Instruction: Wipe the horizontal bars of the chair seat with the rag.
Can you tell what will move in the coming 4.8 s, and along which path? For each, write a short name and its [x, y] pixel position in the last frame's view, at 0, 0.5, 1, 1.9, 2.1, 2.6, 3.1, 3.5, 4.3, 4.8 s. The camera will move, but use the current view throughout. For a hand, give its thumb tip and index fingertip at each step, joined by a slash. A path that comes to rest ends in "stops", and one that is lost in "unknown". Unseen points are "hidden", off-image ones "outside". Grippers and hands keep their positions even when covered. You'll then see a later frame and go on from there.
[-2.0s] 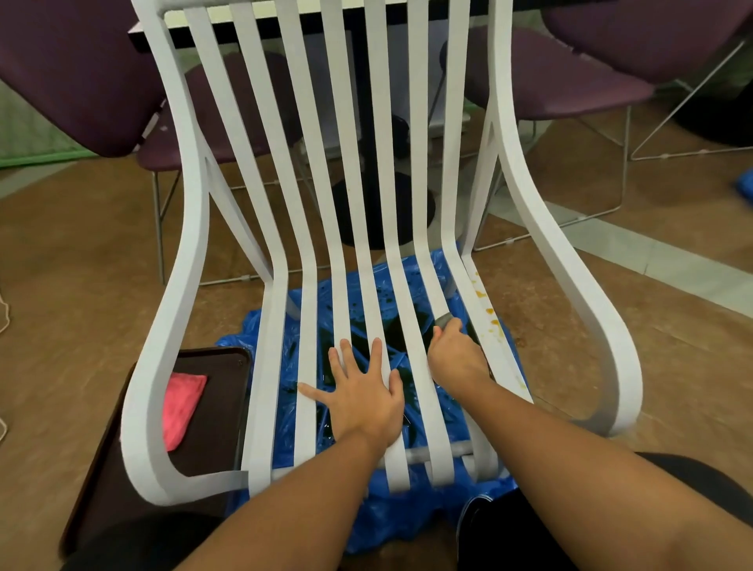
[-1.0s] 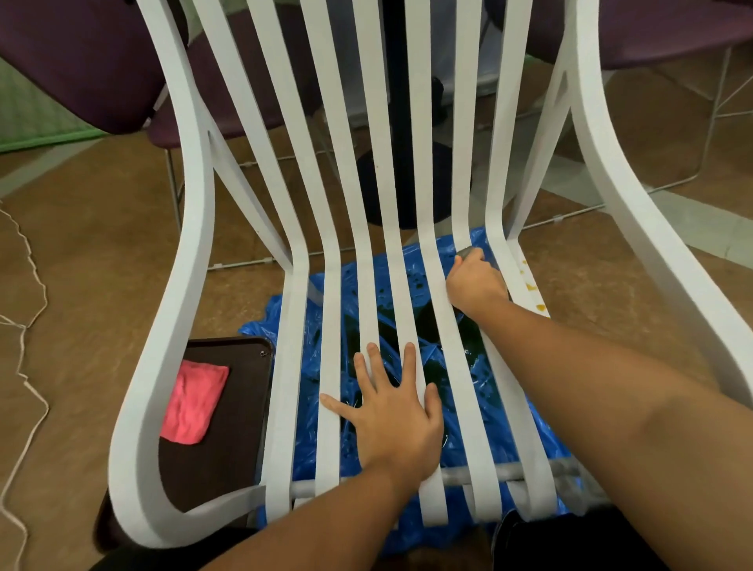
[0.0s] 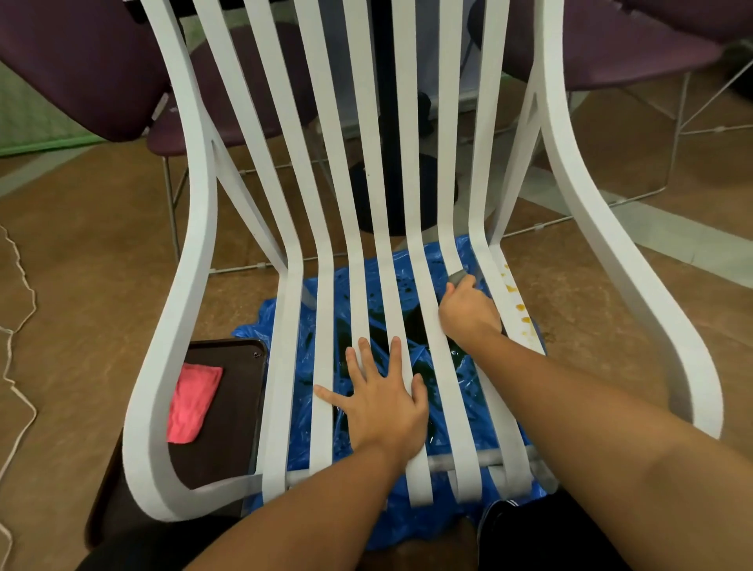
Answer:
gray rag: [456, 279] [474, 328] [461, 287] [445, 244] [450, 255] [471, 322] [474, 326] [462, 283] [450, 239] [450, 264]
right hand: [454, 283]/[468, 286] [471, 335]/[482, 341] [458, 290]/[472, 295] [452, 249]/[456, 246] [457, 265]/[457, 266] [478, 328]/[479, 333] [470, 328]/[480, 342] [459, 284]/[471, 292] [449, 246]/[462, 242] [452, 277]/[465, 260]

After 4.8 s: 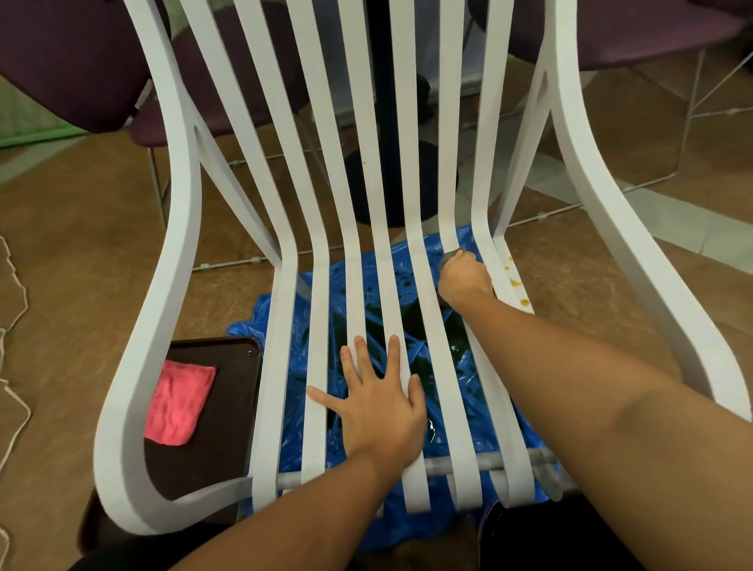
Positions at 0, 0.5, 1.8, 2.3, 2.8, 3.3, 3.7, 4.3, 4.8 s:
gray rag: [448, 259] [464, 320] [397, 256] [408, 246] [438, 334] [456, 406] [457, 404] [457, 334] [559, 328]
left hand: [413, 372]/[392, 332] [411, 374]/[390, 334] [413, 373]/[391, 333] [412, 372]/[389, 334] [410, 373]/[386, 336] [410, 380]/[384, 343] stops
right hand: [451, 273]/[465, 255] [471, 326]/[486, 307] [404, 279]/[404, 253] [416, 285]/[427, 238] [429, 341]/[438, 347] [451, 417]/[457, 428] [458, 403]/[451, 424] [456, 358]/[455, 356] [554, 359]/[556, 355]

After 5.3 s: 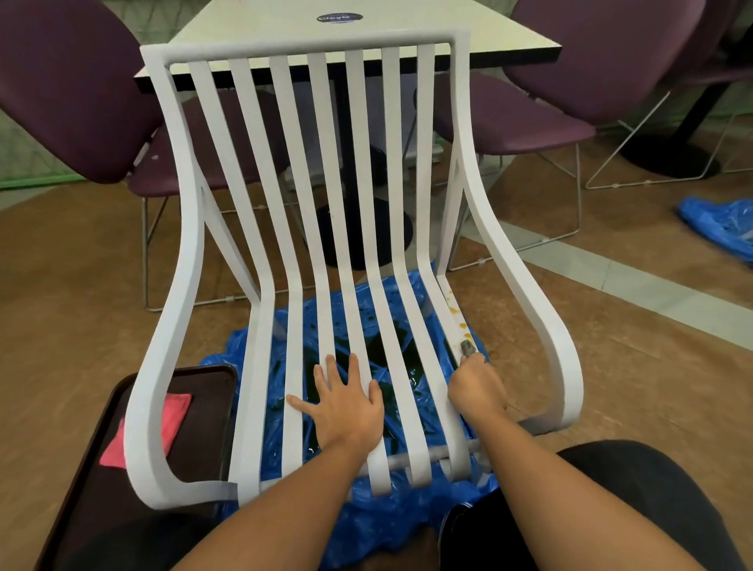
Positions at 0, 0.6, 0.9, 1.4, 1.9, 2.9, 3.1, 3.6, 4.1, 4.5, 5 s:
gray rag: [468, 350] [471, 359] [471, 350] [452, 312] [431, 265] [450, 312] [463, 336] [474, 357] [454, 320] [436, 284] [427, 262]
right hand: [466, 360]/[473, 365] [474, 380]/[480, 370] [473, 368]/[476, 367] [453, 327]/[456, 325] [426, 280]/[432, 276] [451, 327]/[454, 325] [461, 356]/[466, 353] [474, 368]/[477, 371] [454, 332]/[455, 332] [434, 293]/[440, 293] [421, 272]/[430, 269]

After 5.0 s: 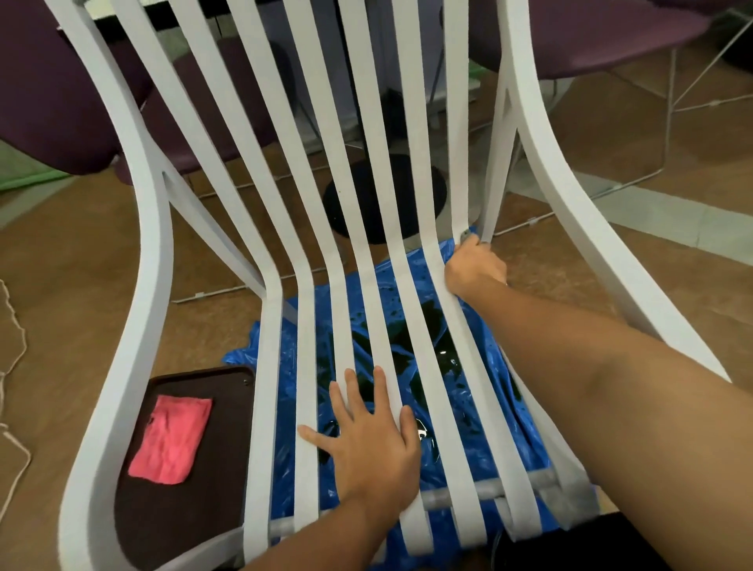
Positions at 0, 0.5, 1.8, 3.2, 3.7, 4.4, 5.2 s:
gray rag: [466, 238] [467, 245] [475, 258] [465, 240] [472, 243] [456, 246] [455, 245]
right hand: [459, 253]/[471, 246] [463, 250]/[475, 252] [470, 267]/[482, 263] [460, 247]/[473, 245] [468, 257]/[477, 254] [463, 260]/[462, 257] [465, 267]/[459, 256]

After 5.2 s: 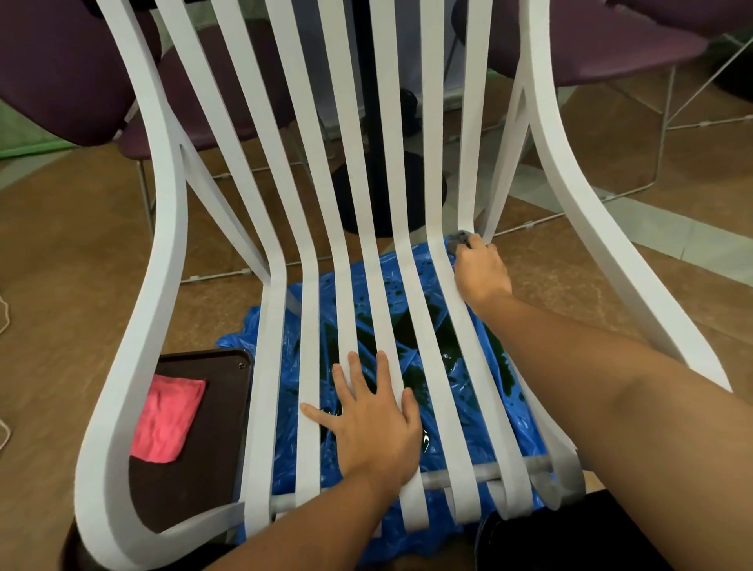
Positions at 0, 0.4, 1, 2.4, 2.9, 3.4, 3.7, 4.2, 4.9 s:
gray rag: [459, 240] [460, 244] [504, 306] [490, 266] [500, 289] [524, 334] [516, 325] [489, 266] [488, 268]
right hand: [468, 262]/[463, 250] [468, 267]/[466, 252] [508, 326]/[511, 318] [485, 283]/[491, 275] [499, 298]/[501, 301] [529, 342]/[526, 341] [517, 348]/[527, 332] [485, 286]/[491, 278] [485, 282]/[491, 280]

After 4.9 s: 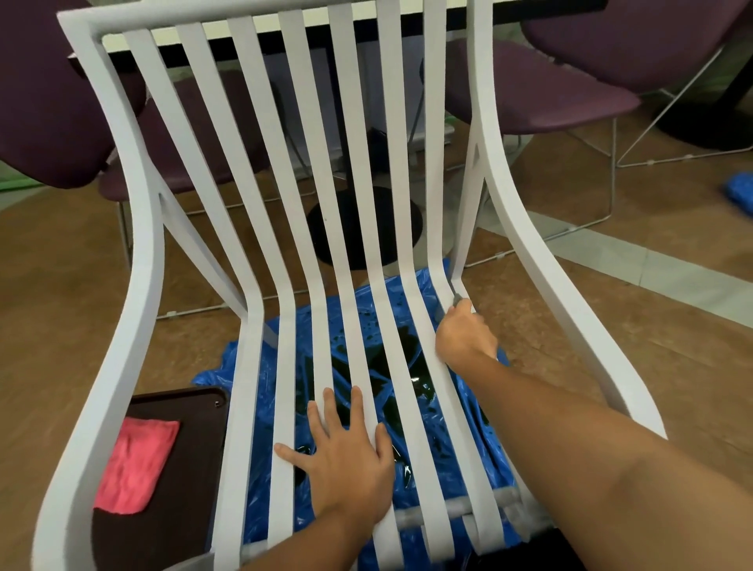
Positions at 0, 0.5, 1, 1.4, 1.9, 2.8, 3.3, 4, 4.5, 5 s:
gray rag: [456, 301] [485, 354] [479, 365] [443, 466] [391, 480] [400, 497] [405, 464] [431, 507] [743, 268] [541, 402]
left hand: [378, 419]/[353, 381] [379, 422]/[352, 386] [360, 447]/[369, 442] [373, 479]/[388, 482] [375, 473]/[394, 456] [369, 469]/[387, 449] [366, 457]/[399, 461] [411, 373]/[442, 393] [408, 386]/[404, 382] [422, 387]/[399, 368]
right hand: [454, 315]/[460, 313] [478, 382]/[484, 372] [487, 369]/[477, 368] [419, 453]/[444, 432] [400, 453]/[379, 456] [412, 437]/[397, 438] [428, 437]/[398, 409] [414, 439]/[379, 424] outside [532, 370]/[534, 375]

